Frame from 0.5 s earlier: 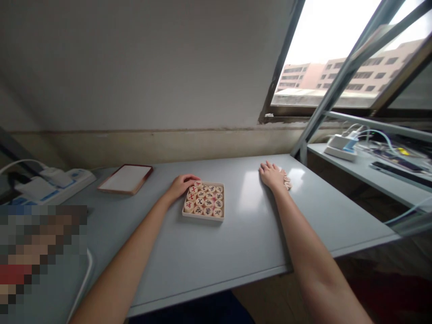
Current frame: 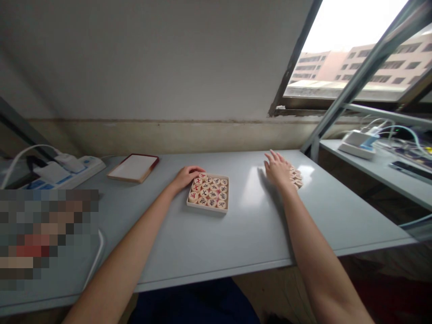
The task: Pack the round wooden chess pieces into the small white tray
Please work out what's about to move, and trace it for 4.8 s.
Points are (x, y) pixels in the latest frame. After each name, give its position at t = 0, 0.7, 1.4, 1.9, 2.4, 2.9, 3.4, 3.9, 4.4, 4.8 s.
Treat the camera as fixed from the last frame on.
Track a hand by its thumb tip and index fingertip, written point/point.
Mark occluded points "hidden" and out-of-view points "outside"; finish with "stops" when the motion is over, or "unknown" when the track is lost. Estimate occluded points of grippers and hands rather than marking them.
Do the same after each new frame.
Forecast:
round wooden chess piece: hidden hidden hidden (203, 183) (205, 184) (212, 179) (263, 168) hidden hidden hidden
round wooden chess piece: hidden hidden hidden hidden hidden hidden hidden (199, 191) (245, 167) (273, 174)
right hand: (265, 161)/(264, 154) (220, 168)/(220, 165) (256, 163)/(253, 153) (203, 187)/(198, 178) (201, 188)/(197, 184) (204, 183)/(202, 176) (267, 167)/(262, 167) (201, 194)/(193, 190) (248, 170)/(242, 168) (275, 171)/(270, 172)

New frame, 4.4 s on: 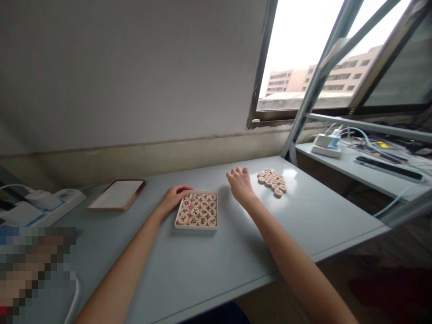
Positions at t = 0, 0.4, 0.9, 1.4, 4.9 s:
round wooden chess piece: (231, 179) (258, 182) hidden hidden hidden
right hand: (234, 182)/(228, 180) (260, 179)/(256, 181) (186, 223)/(180, 216) (184, 220)/(182, 210) unknown

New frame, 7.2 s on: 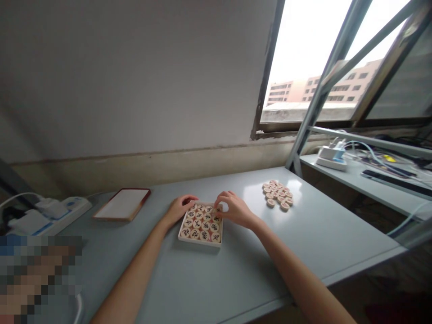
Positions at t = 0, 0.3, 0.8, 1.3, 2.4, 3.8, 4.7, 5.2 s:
round wooden chess piece: (218, 211) (219, 210) (228, 197) hidden hidden hidden hidden hidden
round wooden chess piece: hidden hidden (217, 218) (217, 218) (217, 216) (254, 192) (255, 193) hidden
round wooden chess piece: hidden hidden (216, 227) (216, 227) (216, 227) (216, 227) (217, 229) (238, 197)
right hand: (217, 214)/(216, 208) (217, 214)/(216, 211) (226, 194)/(227, 195) (225, 207)/(223, 206) (216, 216)/(215, 216) (256, 189)/(251, 188) (218, 235)/(214, 228) (236, 197)/(235, 197)

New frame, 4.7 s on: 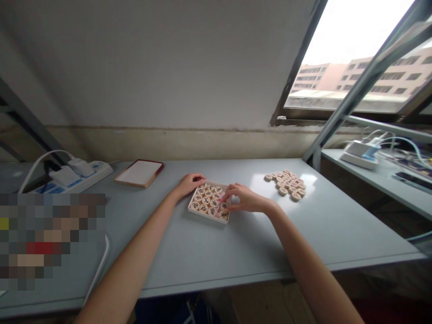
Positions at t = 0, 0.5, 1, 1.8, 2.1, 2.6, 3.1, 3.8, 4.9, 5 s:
round wooden chess piece: (224, 206) (248, 181) (265, 175) (272, 182) (271, 182) hidden hidden hidden hidden hidden
right hand: (225, 210)/(222, 204) (247, 180)/(245, 180) (265, 173)/(267, 177) (270, 181)/(276, 191) (272, 181)/(278, 186) (261, 175)/(259, 171) (218, 217)/(218, 214) (225, 212)/(223, 210) (262, 181)/(265, 179) (248, 183)/(250, 179)

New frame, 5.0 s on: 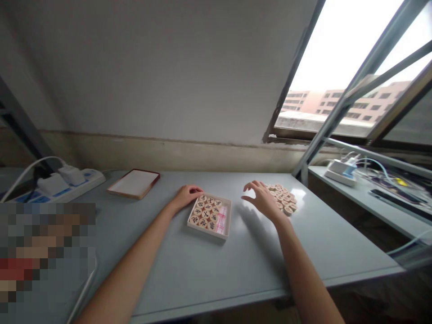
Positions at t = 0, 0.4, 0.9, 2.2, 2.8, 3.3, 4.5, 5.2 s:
round wooden chess piece: (218, 204) (218, 204) (237, 191) hidden hidden hidden hidden hidden
round wooden chess piece: hidden hidden (220, 220) (220, 220) (217, 219) (225, 199) hidden hidden
round wooden chess piece: hidden hidden hidden hidden hidden (214, 219) (214, 217) (238, 197)
right hand: (244, 196)/(245, 192) (220, 208)/(214, 201) (236, 193)/(237, 191) (221, 212)/(215, 207) (222, 218)/(214, 213) (225, 203)/(224, 196) (219, 222)/(214, 216) (238, 199)/(239, 196)

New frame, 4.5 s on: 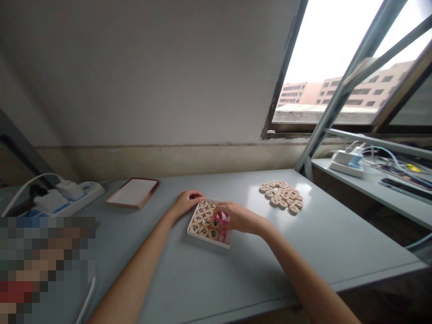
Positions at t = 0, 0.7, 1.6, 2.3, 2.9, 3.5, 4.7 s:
round wooden chess piece: (215, 222) (239, 199) hidden hidden hidden hidden hidden
round wooden chess piece: (213, 234) (213, 234) (213, 234) (232, 205) (269, 196) hidden hidden
right hand: (220, 227)/(215, 222) (239, 201)/(239, 198) (227, 221)/(219, 212) (232, 210)/(230, 203) (269, 195)/(268, 195) (268, 189)/(265, 182) (209, 210)/(202, 204)

